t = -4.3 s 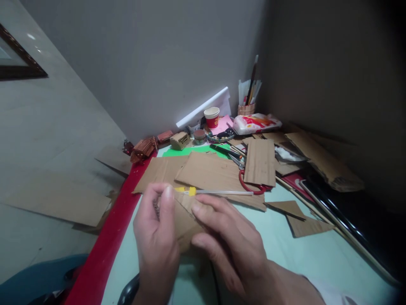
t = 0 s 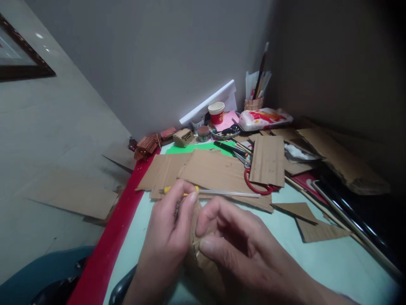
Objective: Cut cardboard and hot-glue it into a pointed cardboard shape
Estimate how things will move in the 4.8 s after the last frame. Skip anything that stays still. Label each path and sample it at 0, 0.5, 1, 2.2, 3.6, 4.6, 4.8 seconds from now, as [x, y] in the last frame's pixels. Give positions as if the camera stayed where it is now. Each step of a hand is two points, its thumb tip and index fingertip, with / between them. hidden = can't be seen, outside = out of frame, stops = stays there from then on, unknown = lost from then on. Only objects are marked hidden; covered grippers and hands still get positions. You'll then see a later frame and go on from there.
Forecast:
pointed cardboard shape: [197, 247] [199, 251] [198, 251] [196, 251] [201, 256] [198, 252] [199, 251]
right hand: [201, 239]/[208, 242] [204, 242]/[208, 245] [202, 243]/[209, 246] [199, 245]/[208, 247] [200, 241]/[197, 233] [201, 239]/[202, 233] [201, 239]/[202, 235]

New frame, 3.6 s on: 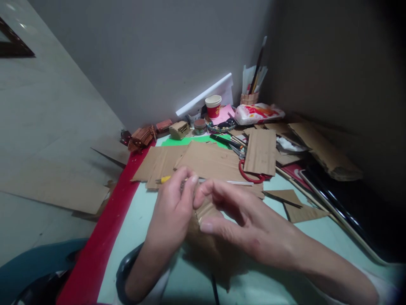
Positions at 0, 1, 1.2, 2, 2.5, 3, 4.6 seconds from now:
pointed cardboard shape: [201, 233] [199, 229] [199, 229] [191, 217] [197, 227] [200, 235] [223, 211]
left hand: [196, 175]/[196, 192] [194, 176]/[198, 192] [196, 177]/[200, 191] [175, 163]/[190, 163] [151, 160]/[187, 161] [198, 187]/[191, 186] [188, 175]/[187, 180]
right hand: [201, 219]/[198, 212] [202, 217]/[203, 211] [201, 217]/[203, 213] [202, 228]/[198, 204] [209, 239]/[200, 189] [218, 245]/[202, 184] [255, 219]/[244, 135]

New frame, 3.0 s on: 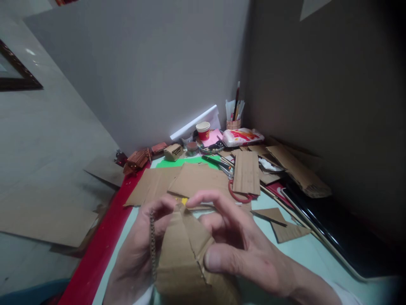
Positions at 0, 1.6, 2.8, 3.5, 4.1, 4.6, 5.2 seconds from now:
pointed cardboard shape: [184, 258] [204, 235] [191, 230] [188, 234] stops
left hand: [184, 214]/[179, 213] [177, 202]/[176, 206] [190, 225]/[171, 199] [188, 228]/[174, 222] [193, 226]/[176, 222] unknown
right hand: [198, 266]/[187, 210] [223, 240]/[214, 171] [199, 221]/[201, 229] [197, 221]/[202, 227] [197, 226]/[202, 230] [195, 229]/[192, 221] [194, 238]/[192, 225]

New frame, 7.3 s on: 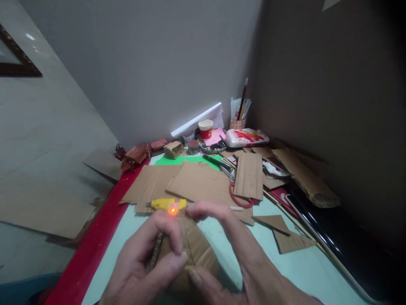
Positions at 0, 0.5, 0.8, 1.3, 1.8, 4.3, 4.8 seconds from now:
pointed cardboard shape: [192, 261] [198, 277] [211, 291] [210, 255] [204, 225] hidden hidden
left hand: [186, 241]/[172, 256] [187, 249]/[178, 256] [202, 271]/[188, 273] [189, 222]/[175, 190] [213, 235]/[196, 190] unknown
right hand: [186, 263]/[183, 210] [214, 203]/[212, 235] [199, 230]/[222, 266] [222, 194]/[236, 228] [236, 194]/[220, 209] unknown

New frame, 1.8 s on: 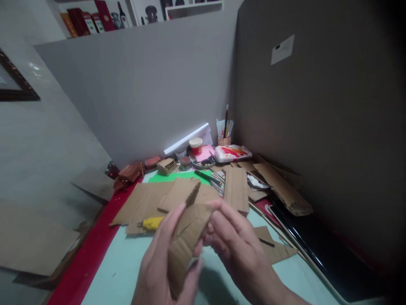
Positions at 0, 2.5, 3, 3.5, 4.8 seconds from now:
pointed cardboard shape: [188, 237] hidden hidden [185, 267] [167, 292]

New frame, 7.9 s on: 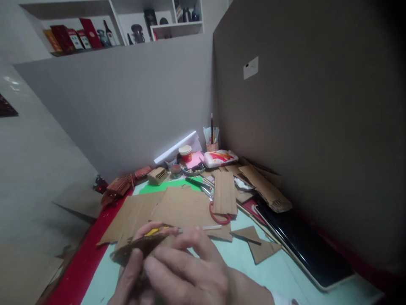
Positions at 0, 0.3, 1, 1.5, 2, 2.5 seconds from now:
pointed cardboard shape: [141, 252] [149, 252] [127, 272] [110, 286] outside outside
yellow hot glue gun: [153, 231] [153, 231] [153, 231] [151, 241] hidden hidden
right hand: [157, 264]/[148, 258] [160, 259]/[153, 235] [186, 240]/[184, 237] [175, 246]/[180, 241] unknown

